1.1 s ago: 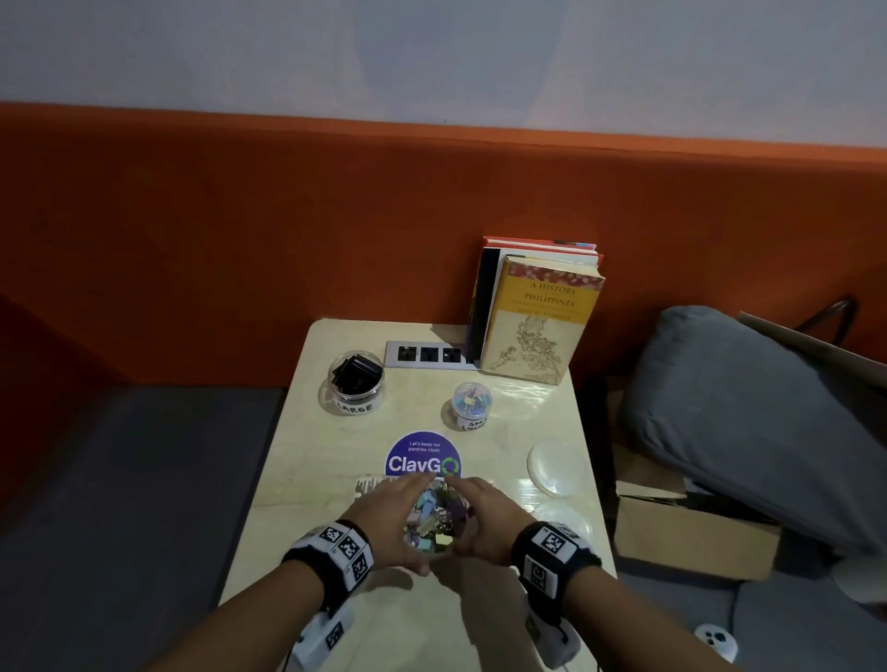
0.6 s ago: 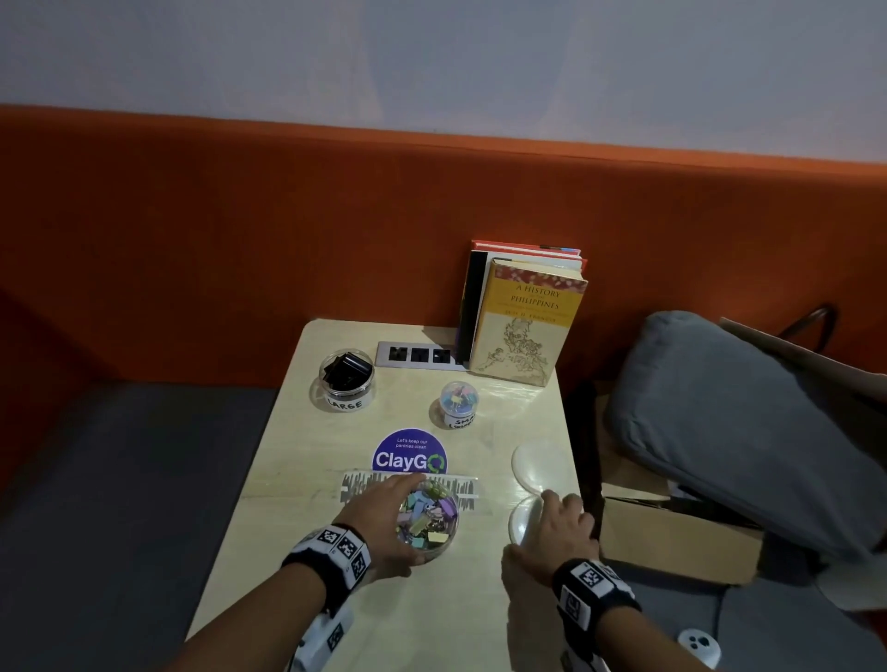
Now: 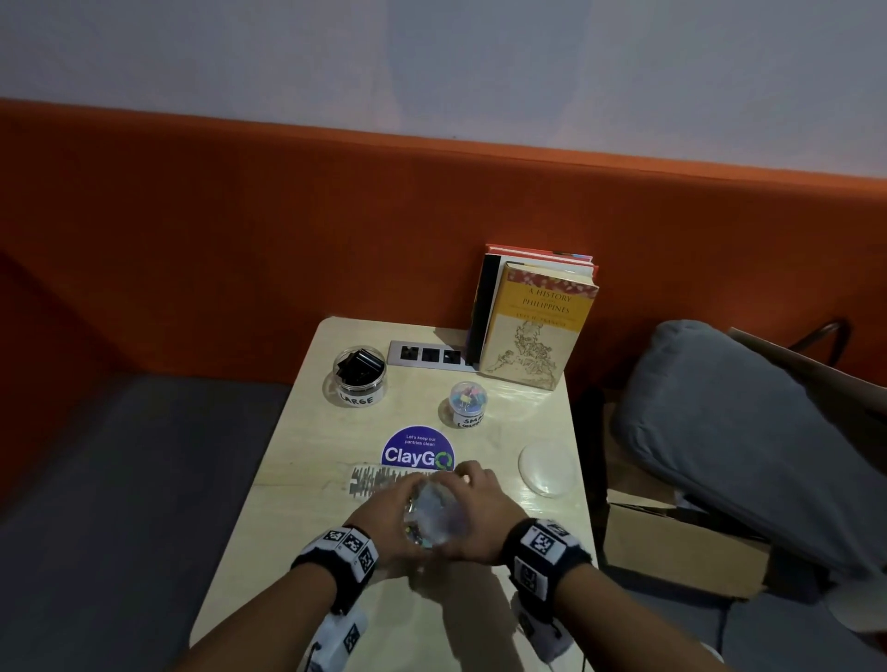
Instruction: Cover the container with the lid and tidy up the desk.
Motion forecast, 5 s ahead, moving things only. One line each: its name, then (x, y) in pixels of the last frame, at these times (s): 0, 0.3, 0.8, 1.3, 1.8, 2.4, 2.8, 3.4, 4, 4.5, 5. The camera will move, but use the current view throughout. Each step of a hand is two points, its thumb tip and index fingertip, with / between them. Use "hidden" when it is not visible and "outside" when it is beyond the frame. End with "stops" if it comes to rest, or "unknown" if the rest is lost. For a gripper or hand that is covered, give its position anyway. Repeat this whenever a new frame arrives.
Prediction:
clear tub of colorful binder clips: (431, 518) (422, 525) (429, 526) (430, 529) (427, 527) (425, 505) (418, 467) (412, 410) (415, 396) stops
round translucent plastic lid: (439, 511) (423, 519) (428, 519) (430, 523) (425, 520) (424, 498) (418, 458) (412, 402) (415, 389) stops
clear tub of black binder clips: (359, 376) (359, 376) (359, 376) (359, 376) (359, 376) (359, 376) (359, 376) (359, 376) (359, 370) (348, 421) (408, 488)
left hand: (438, 554)/(434, 481) (418, 564)/(424, 492) (427, 567)/(433, 477) (427, 572)/(434, 493) (428, 568)/(433, 488) (418, 535)/(404, 464) (386, 467)/(394, 457) (375, 450)/(394, 406) (356, 402)/(362, 371) (349, 449)/(338, 447) (421, 519)/(391, 484)
right hand: (434, 555)/(433, 475) (431, 556)/(408, 483) (435, 559)/(431, 470) (425, 564)/(449, 489) (434, 556)/(434, 492) (430, 520)/(452, 481) (440, 487)/(439, 456) (429, 470)/(428, 412) (429, 439)/(432, 412) (447, 452)/(456, 452) (519, 485)/(531, 442)

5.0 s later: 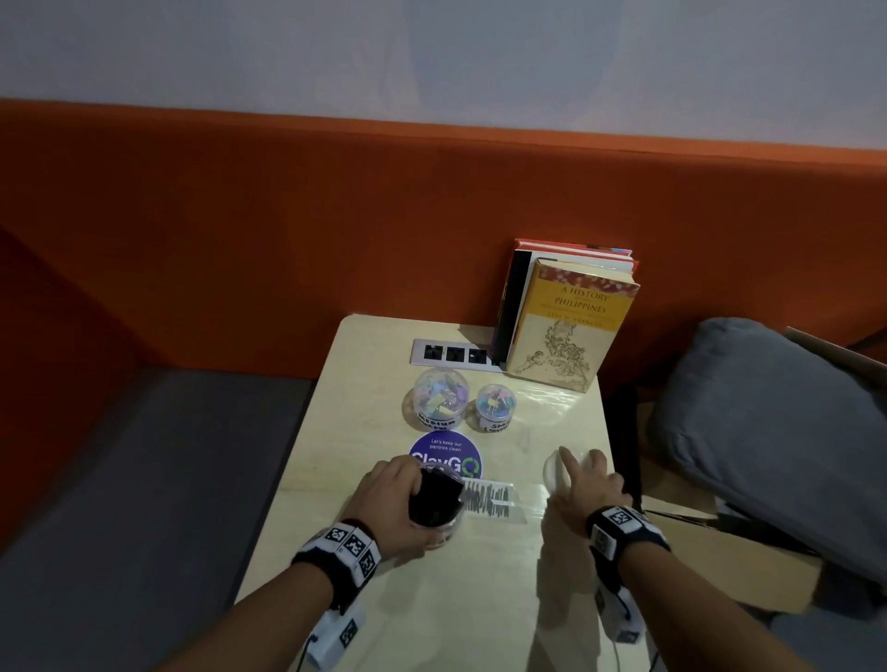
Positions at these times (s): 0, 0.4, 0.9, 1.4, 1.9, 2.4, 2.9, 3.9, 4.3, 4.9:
clear tub of black binder clips: (435, 500) (455, 527) (449, 528) (452, 536) (454, 534) (450, 533) (446, 539) (387, 455) (371, 416) (368, 395)
round translucent plastic lid: (568, 475) (494, 486) (450, 521) (454, 528) (455, 526) (452, 525) (448, 530) (387, 446) (372, 408) (369, 388)
left hand: (449, 536)/(417, 497) (460, 571)/(448, 477) (463, 561)/(451, 491) (443, 526)/(453, 494) (448, 501)/(449, 498) (447, 494)/(446, 493) (437, 498)/(438, 490) (362, 451)/(365, 458) (357, 401)/(355, 417) (347, 382)/(347, 400)
right hand: (551, 495)/(563, 449) (487, 521)/(493, 447) (454, 561)/(437, 477) (461, 529)/(447, 481) (463, 526)/(453, 484) (470, 510)/(450, 481) (460, 519)/(455, 490) (406, 459)/(412, 444) (386, 416)/(402, 407) (385, 399)/(395, 397)

